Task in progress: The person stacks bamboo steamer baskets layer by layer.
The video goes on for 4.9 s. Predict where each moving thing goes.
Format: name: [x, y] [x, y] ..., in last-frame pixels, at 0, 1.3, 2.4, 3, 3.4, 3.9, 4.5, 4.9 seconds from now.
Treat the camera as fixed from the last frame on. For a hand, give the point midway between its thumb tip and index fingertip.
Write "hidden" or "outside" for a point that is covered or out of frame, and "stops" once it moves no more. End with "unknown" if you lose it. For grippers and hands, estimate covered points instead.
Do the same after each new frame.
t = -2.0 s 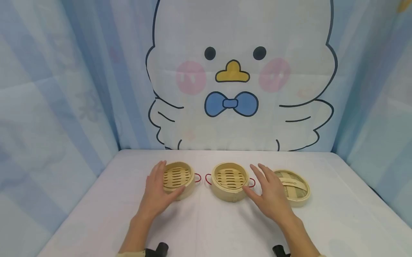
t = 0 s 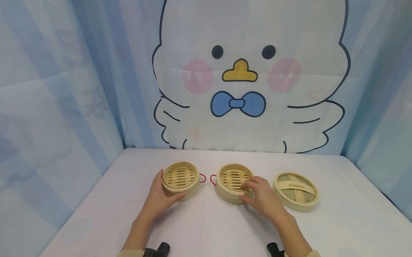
bamboo steamer basket with red handles: [234, 182] [234, 180] [217, 167] [202, 162] [188, 164] [179, 168] [177, 170] [177, 171]
right hand: [242, 193] [241, 190] [224, 177] [208, 172] [194, 173] [185, 176] [182, 179] [181, 180]

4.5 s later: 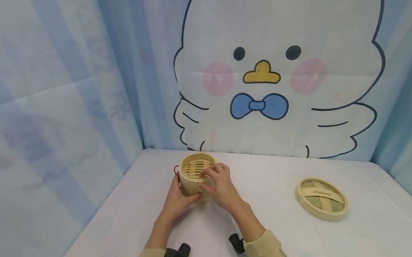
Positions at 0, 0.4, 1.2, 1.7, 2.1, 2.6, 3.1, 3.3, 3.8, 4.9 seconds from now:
left hand: [192, 181] [192, 180] [188, 178] [188, 174] [192, 173] stops
right hand: [202, 181] [201, 182] [204, 177] [208, 175] [218, 176] [234, 175] [255, 174] [263, 174] [279, 175] [316, 181]

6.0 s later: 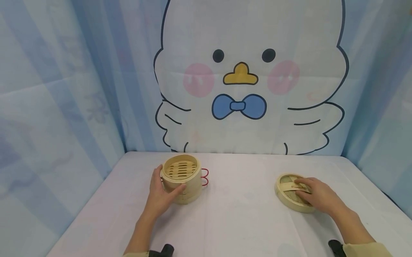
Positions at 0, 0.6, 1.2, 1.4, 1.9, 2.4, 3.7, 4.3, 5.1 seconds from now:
woven bamboo steamer lid: [297, 191] [297, 192] [297, 192] [297, 192] [294, 188] [288, 183] [242, 171] [217, 166] [195, 160]
right hand: [296, 186] [295, 187] [295, 187] [296, 187] [295, 183] [288, 177] [248, 167] [223, 163] [203, 156]

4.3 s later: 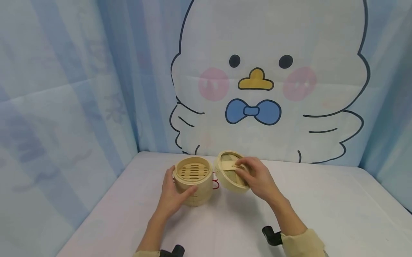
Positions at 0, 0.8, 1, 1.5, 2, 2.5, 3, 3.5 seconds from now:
woven bamboo steamer lid: [233, 171] [212, 163] [208, 163] [197, 161] [193, 164] [192, 166] stops
right hand: [236, 167] [216, 159] [212, 159] [200, 157] [194, 160] stops

